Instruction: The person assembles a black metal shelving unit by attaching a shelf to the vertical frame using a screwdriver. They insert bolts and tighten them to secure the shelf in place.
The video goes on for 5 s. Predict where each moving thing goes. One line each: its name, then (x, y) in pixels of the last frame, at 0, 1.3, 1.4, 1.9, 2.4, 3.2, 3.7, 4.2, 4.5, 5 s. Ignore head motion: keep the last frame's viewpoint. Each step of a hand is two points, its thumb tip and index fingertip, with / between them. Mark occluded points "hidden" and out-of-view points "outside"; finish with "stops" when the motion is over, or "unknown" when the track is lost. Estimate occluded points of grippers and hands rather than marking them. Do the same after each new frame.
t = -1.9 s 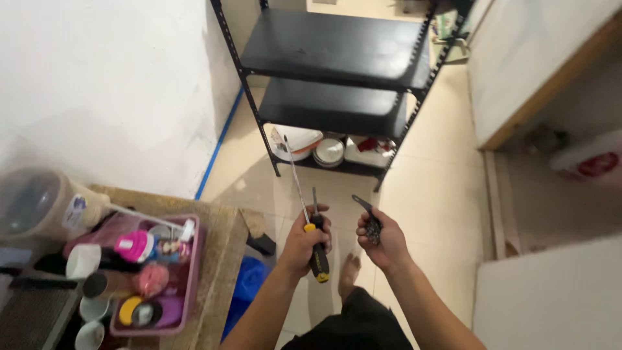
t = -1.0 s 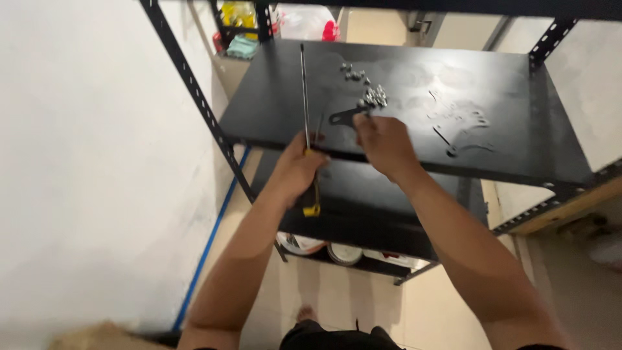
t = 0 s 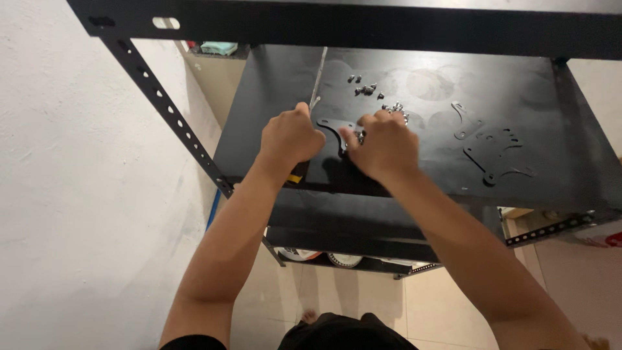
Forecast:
yellow and black screwdriver: (310, 117) (438, 128) (444, 134) (434, 134) stops
small black screwdriver: (315, 104) (379, 125) (394, 127) (425, 143) (422, 175) (400, 189) (400, 200) (423, 209) (409, 175) (365, 152)
black corner bracket: (337, 130) (289, 129) stops
left hand: (309, 136)/(304, 123) (381, 138)/(378, 98) (402, 136)/(411, 117) (428, 150)/(441, 122) (370, 156)/(370, 120) (340, 122)/(337, 124) (318, 130)/(313, 132) (336, 140)/(334, 141) (337, 154)/(334, 148) (287, 224)/(285, 217)
right hand: (345, 133)/(365, 132) (437, 148)/(445, 132) (437, 152)/(443, 141) (445, 155)/(451, 145) (422, 196)/(416, 179) (403, 210)/(399, 193) (403, 222)/(399, 204) (398, 227)/(407, 224) (381, 180)/(398, 187) (361, 155)/(368, 151)

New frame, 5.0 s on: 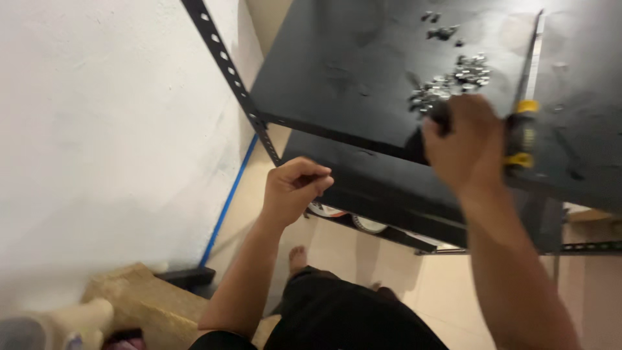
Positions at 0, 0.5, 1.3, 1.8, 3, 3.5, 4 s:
small black screwdriver: (437, 113) (334, 190) (305, 179) (277, 170) (253, 162) (283, 164) (279, 170)
small dark bolt: hidden (290, 192) (273, 158) (262, 139) (252, 134) (264, 138) (267, 140)
left hand: (329, 180)/(328, 173) (246, 137)/(253, 136) (267, 115)/(283, 118) (277, 127)/(298, 129) (282, 134)/(290, 140) (278, 135)/(295, 135) (283, 134)/(296, 138)
right hand: (432, 116)/(442, 112) (298, 194)/(317, 202) (279, 162)/(287, 173) (264, 143)/(266, 150) (255, 132)/(255, 150) (266, 139)/(271, 154) (266, 142)/(271, 159)

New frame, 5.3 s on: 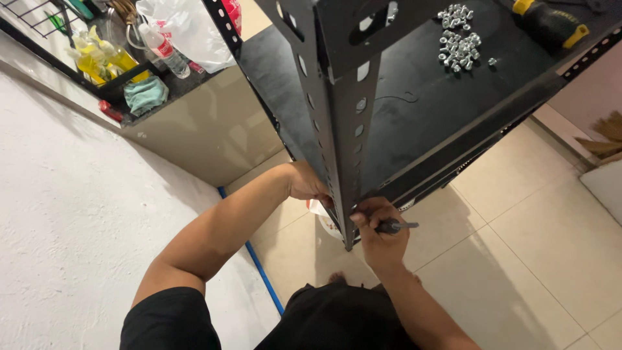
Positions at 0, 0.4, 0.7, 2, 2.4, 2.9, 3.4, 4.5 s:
left hand: (343, 196)/(353, 195) (344, 199)/(349, 199) (341, 197)/(355, 192) (337, 203)/(334, 207) (330, 203)/(329, 203) (340, 199)/(351, 191) (340, 200)/(347, 194) (316, 215)/(339, 192)

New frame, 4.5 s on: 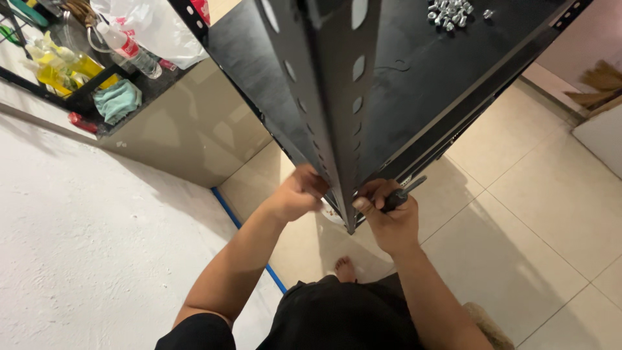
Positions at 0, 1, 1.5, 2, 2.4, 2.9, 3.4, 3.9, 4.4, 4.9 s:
small black screwdriver: (398, 197) (393, 234) (390, 234) (393, 230) (390, 229) (394, 228) (399, 218) (403, 224) (395, 229) (389, 225)
small dark bolt: hidden (353, 198) (355, 201) (354, 197) (353, 195) (362, 189) (364, 188) (367, 192) (360, 192) (358, 190)
left hand: (317, 205)/(337, 178) (333, 202)/(339, 196) (337, 202)/(338, 200) (338, 200)/(329, 202) (336, 195)/(326, 197) (343, 190)/(340, 184) (350, 189)/(352, 182) (355, 192)/(351, 188) (348, 196)/(337, 180) (345, 194)/(334, 180)
right hand: (356, 200)/(378, 207) (392, 246)/(399, 223) (387, 245)/(387, 236) (397, 248)/(406, 235) (402, 241)/(409, 221) (399, 243)/(405, 226) (404, 228)/(412, 213) (416, 224)/(415, 214) (400, 232)/(397, 227) (396, 228)/(399, 227)

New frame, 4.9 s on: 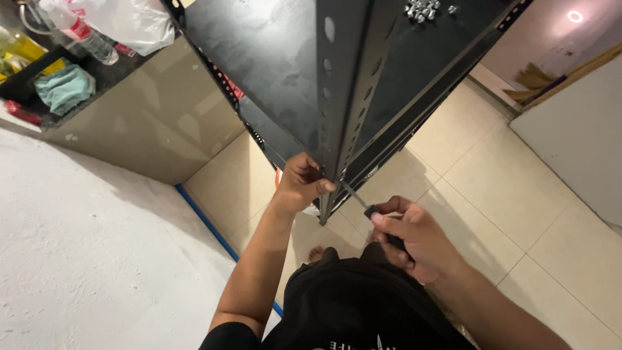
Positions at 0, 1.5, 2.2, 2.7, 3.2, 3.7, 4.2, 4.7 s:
small black screwdriver: (373, 213) outside (454, 6) (472, 127) (419, 168) (418, 177) (419, 157) (418, 154)
small dark bolt: hidden hidden hidden (406, 147) (370, 159) (369, 160) hidden hidden
left hand: (331, 186)/(320, 172) (401, 26)/(399, 22) (269, 106)/(266, 93) (315, 137)/(324, 127) (332, 151)/(345, 144) (332, 148)/(341, 142) (329, 141)/(338, 130) (316, 130)/(324, 117)
right hand: (380, 216)/(382, 215) (458, 14)/outside (441, 15)/(453, 6) (419, 145)/(451, 141) (373, 164)/(400, 170) (368, 163)/(399, 174) (372, 158)/(397, 160) (370, 159)/(396, 159)

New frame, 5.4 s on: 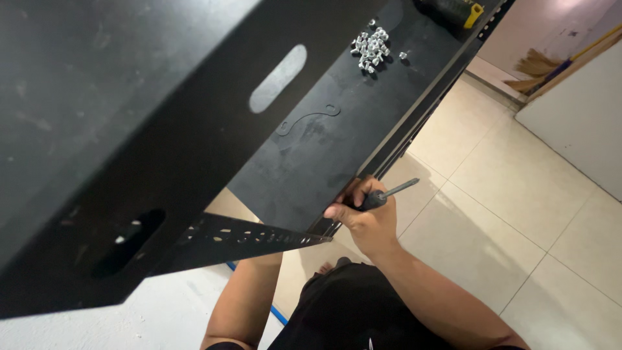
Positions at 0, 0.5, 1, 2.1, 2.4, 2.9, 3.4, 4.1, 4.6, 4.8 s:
small black screwdriver: (377, 197) (383, 198) (376, 231) (374, 250) (384, 245) (381, 244) (365, 243) (376, 248) (366, 250) (370, 250)
left hand: (281, 177)/(292, 162) (281, 177)/(292, 163) (280, 171)/(292, 157) (273, 168)/(286, 154) (272, 166)/(286, 153) (274, 165)/(288, 153) (286, 169)/(303, 157) (300, 174)/(316, 165) (304, 171)/(321, 163) (305, 170)/(322, 164)
right hand: (327, 209)/(358, 203) (333, 207)/(362, 205) (364, 247)/(373, 230) (373, 259)/(375, 239) (392, 251)/(380, 238) (387, 256)/(396, 247) (370, 256)/(377, 235) (383, 244)/(370, 240) (371, 244)/(365, 240) (373, 252)/(366, 239)

